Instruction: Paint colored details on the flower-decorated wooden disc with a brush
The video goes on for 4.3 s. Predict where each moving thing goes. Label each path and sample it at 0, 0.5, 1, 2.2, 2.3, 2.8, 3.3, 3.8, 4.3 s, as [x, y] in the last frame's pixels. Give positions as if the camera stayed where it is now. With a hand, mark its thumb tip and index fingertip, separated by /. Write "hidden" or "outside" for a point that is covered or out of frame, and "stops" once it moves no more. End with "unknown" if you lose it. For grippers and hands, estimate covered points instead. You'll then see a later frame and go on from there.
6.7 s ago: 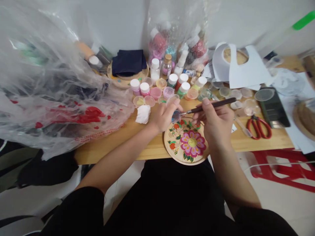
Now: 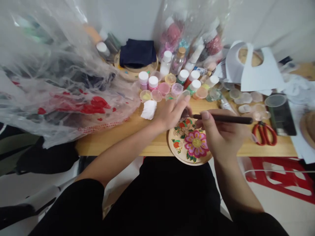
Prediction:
dark-handled painting spatula: [218, 118] [220, 113] [224, 113] [221, 111] [221, 112] [218, 112] [219, 112] [228, 123] [216, 131]
left hand: [192, 90]/[191, 117] [191, 93]/[192, 115] [191, 93]/[191, 116] [193, 94]/[191, 117] [193, 93]/[190, 117] [195, 93]/[191, 118] [195, 93]/[190, 118] [192, 92]/[197, 110] [192, 88]/[189, 117]
right hand: [201, 113]/[198, 116] [212, 104]/[205, 113] [221, 103]/[210, 112] [219, 102]/[209, 111] [221, 102]/[210, 112] [215, 103]/[205, 112] [221, 100]/[210, 111] [228, 110]/[218, 121] [210, 124]/[206, 128]

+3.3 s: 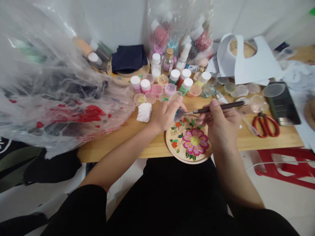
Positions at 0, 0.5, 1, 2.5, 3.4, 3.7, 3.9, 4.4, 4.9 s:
dark-handled painting spatula: [212, 109] [221, 119] [211, 128] [209, 135] [226, 123] [216, 117] [218, 116] [213, 114] [215, 113]
left hand: [186, 92]/[185, 117] [183, 91]/[191, 108] [182, 87]/[184, 116] stops
right hand: [212, 97]/[204, 108] [220, 106]/[212, 117] [204, 121]/[201, 126] [200, 128]/[197, 130] [230, 114]/[217, 122] [206, 111]/[204, 113] [204, 111]/[203, 114] [201, 107]/[201, 113] [201, 109]/[199, 112]

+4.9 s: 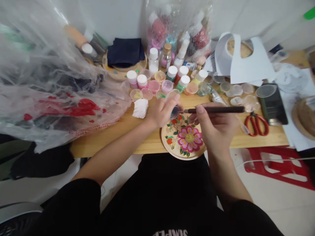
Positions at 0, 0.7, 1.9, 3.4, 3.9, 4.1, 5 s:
dark-handled painting spatula: [209, 110] [203, 92] [205, 92] [201, 92] [201, 91] [204, 93] [198, 104]
right hand: [196, 106]/[194, 109] [192, 95]/[189, 99] [194, 92]/[189, 98] [190, 90]/[191, 98] [192, 87]/[195, 94] [195, 88]/[197, 97] [186, 110]/[184, 112]

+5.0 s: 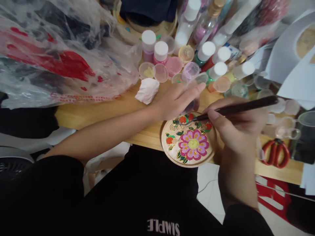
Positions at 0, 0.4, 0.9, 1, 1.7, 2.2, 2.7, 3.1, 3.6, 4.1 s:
dark-handled painting spatula: [228, 110] [232, 125] [234, 126] [234, 126] [233, 125] [265, 106] [244, 102] [240, 97] [245, 96] [239, 95]
left hand: [203, 87]/[197, 113] [206, 83]/[194, 113] [207, 82]/[194, 114] [210, 79]/[193, 114] [211, 81]/[194, 114] [214, 78]/[194, 113] [220, 80]/[194, 110] [212, 86]/[192, 109] [214, 84]/[194, 110] [211, 84]/[195, 111]
right hand: [206, 112]/[203, 115] [203, 125]/[201, 124] [206, 125]/[203, 125] [206, 125]/[201, 125] [206, 125]/[201, 123] [236, 100]/[238, 103] [227, 95]/[219, 102] [226, 90]/[218, 98] [232, 87]/[223, 98] [231, 85]/[222, 96]

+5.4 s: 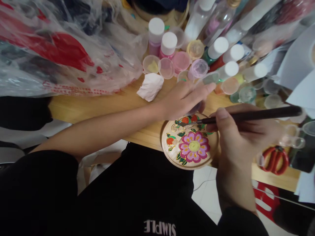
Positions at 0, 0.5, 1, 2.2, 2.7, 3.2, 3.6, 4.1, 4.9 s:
dark-handled painting spatula: [241, 117] [240, 118] hidden hidden [236, 117] [242, 116] [277, 112] [258, 107] [250, 100]
left hand: [224, 81]/[199, 115] [221, 82]/[200, 115] [219, 83]/[200, 116] [221, 85]/[200, 115] [221, 85]/[200, 115] [227, 79]/[198, 116] [229, 78]/[200, 113] [233, 77]/[198, 113] [227, 75]/[198, 114]

